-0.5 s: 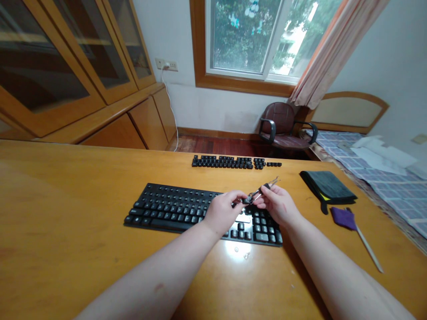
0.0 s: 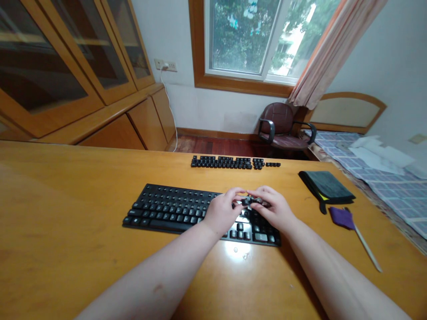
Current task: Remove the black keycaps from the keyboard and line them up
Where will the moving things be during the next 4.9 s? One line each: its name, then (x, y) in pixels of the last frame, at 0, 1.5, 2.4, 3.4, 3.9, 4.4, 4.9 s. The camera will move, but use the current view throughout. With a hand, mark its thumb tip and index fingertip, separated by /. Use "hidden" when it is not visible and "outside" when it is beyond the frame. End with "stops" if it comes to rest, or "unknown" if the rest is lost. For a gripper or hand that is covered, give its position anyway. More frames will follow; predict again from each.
wire keycap puller with black handle: (256, 197) (274, 170) stops
black keycap: (246, 202) (266, 170) stops
right hand: (254, 204)/(248, 194) (270, 171)/(269, 168) (267, 171)/(265, 171) (267, 172)/(265, 168) (266, 172)/(265, 166) (267, 172)/(265, 166) (267, 172)/(265, 170)

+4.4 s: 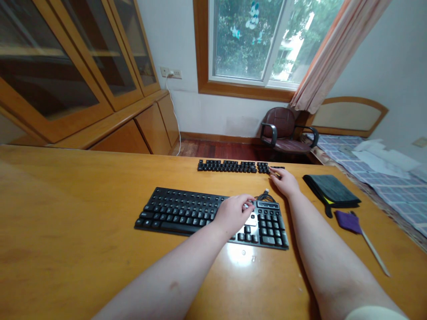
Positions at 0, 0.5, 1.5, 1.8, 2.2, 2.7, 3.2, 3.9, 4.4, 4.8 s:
black keyboard: (212, 216) (212, 216) (212, 216) (210, 217) (207, 217) stops
wire keycap puller with black handle: (277, 173) (276, 174) (289, 171) (282, 183) (270, 203) (262, 212) (277, 203) (267, 208) (263, 211) (262, 212)
left hand: (252, 207)/(256, 202) (253, 208)/(256, 202) (259, 220)/(260, 212) (263, 229)/(263, 213) (263, 227)/(257, 214) (258, 221)/(253, 216) (261, 225)/(255, 217) (260, 226)/(259, 212) (260, 225)/(257, 214) (260, 225)/(255, 217)
right hand: (272, 175)/(269, 170) (271, 175)/(269, 174) (287, 172)/(279, 173) unknown

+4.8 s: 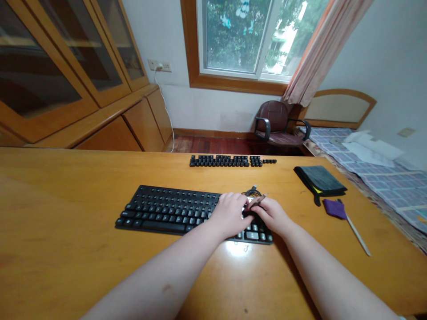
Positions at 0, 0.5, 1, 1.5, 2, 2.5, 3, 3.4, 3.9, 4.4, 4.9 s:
wire keycap puller with black handle: (254, 204) (256, 200) (255, 199) (265, 193) (267, 191) (266, 191) (266, 190) (269, 190) (268, 189) (279, 190) (261, 203)
left hand: (252, 216)/(247, 209) (253, 214)/(246, 210) (252, 215)/(246, 210) (253, 212)/(251, 202) (255, 214)/(254, 206) (254, 216)/(255, 209) (254, 216)/(255, 209) (251, 212)/(255, 203) (250, 210)/(255, 204) (248, 208)/(250, 199) (251, 211)/(252, 204)
right hand: (252, 207)/(248, 211) (252, 203)/(248, 208) (253, 202)/(248, 208) (259, 195)/(254, 200) (263, 192)/(259, 198) (262, 195)/(259, 201) (263, 193)/(260, 198) (266, 193)/(261, 195) (266, 192)/(262, 196) (275, 191)/(269, 190) (254, 208)/(253, 203)

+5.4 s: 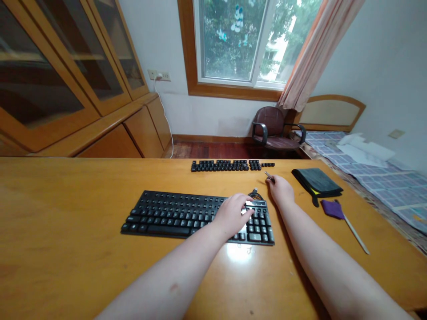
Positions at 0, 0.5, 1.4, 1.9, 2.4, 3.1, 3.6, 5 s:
wire keycap puller with black handle: (271, 179) (268, 167) (268, 168) (268, 168) (268, 169) (285, 183) (266, 194) (254, 203)
black keycap: (261, 182) (265, 167) stops
left hand: (252, 211)/(253, 203) (251, 210)/(253, 205) (250, 209)/(253, 206) (250, 209)/(253, 206) (250, 209)/(253, 206) (256, 221)/(255, 209) (256, 223)/(253, 209) (254, 221)/(248, 211)
right hand: (268, 180)/(269, 181) (266, 170)/(267, 169) (267, 170)/(266, 167) (267, 170)/(266, 166) (267, 169)/(265, 166) (285, 183)/(278, 181) (264, 197)/(263, 193) (252, 207)/(249, 211)

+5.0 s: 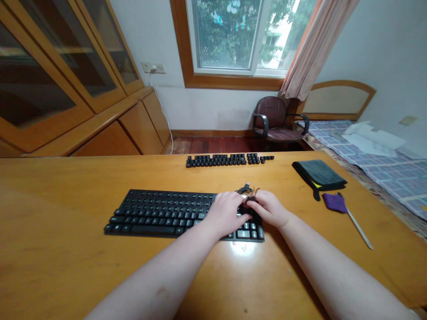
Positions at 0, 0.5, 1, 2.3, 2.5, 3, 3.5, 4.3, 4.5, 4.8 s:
wire keycap puller with black handle: (250, 199) (249, 199) (251, 191) (267, 179) (268, 179) (261, 189) (273, 162) stops
black keycap: hidden hidden (244, 203) (243, 201) (243, 201) (243, 196) (268, 160) stops
left hand: (250, 217)/(244, 207) (250, 216)/(244, 208) (249, 212)/(244, 206) (244, 207)/(244, 195) (245, 206)/(243, 200) (244, 207)/(242, 195) (245, 207)/(243, 197) (243, 205)/(243, 197) stops
right hand: (248, 204)/(245, 207) (247, 203)/(245, 207) (248, 195)/(246, 203) (265, 181)/(259, 182) (264, 182)/(260, 180) (254, 190)/(253, 186) (271, 164)/(273, 162) (271, 165)/(270, 164) stops

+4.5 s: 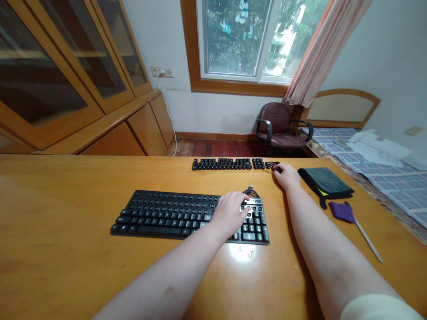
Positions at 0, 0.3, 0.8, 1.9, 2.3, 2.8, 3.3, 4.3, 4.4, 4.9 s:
wire keycap puller with black handle: (278, 169) (278, 169) (277, 168) (278, 168) (279, 179) (263, 196) (261, 208) (261, 205) stops
left hand: (249, 209)/(250, 202) (249, 209)/(249, 202) (249, 209)/(250, 202) (248, 209)/(248, 202) (258, 219)/(259, 209) (259, 223)/(258, 208) (258, 220)/(256, 210) (256, 219)/(251, 214) stops
right hand: (276, 171)/(274, 169) (277, 171)/(274, 168) (276, 170)/(274, 164) (276, 170)/(274, 165) (276, 183)/(273, 177) (261, 201)/(261, 198) (258, 211)/(255, 210) (261, 208)/(258, 209) (261, 208)/(258, 210) (260, 207)/(256, 207)

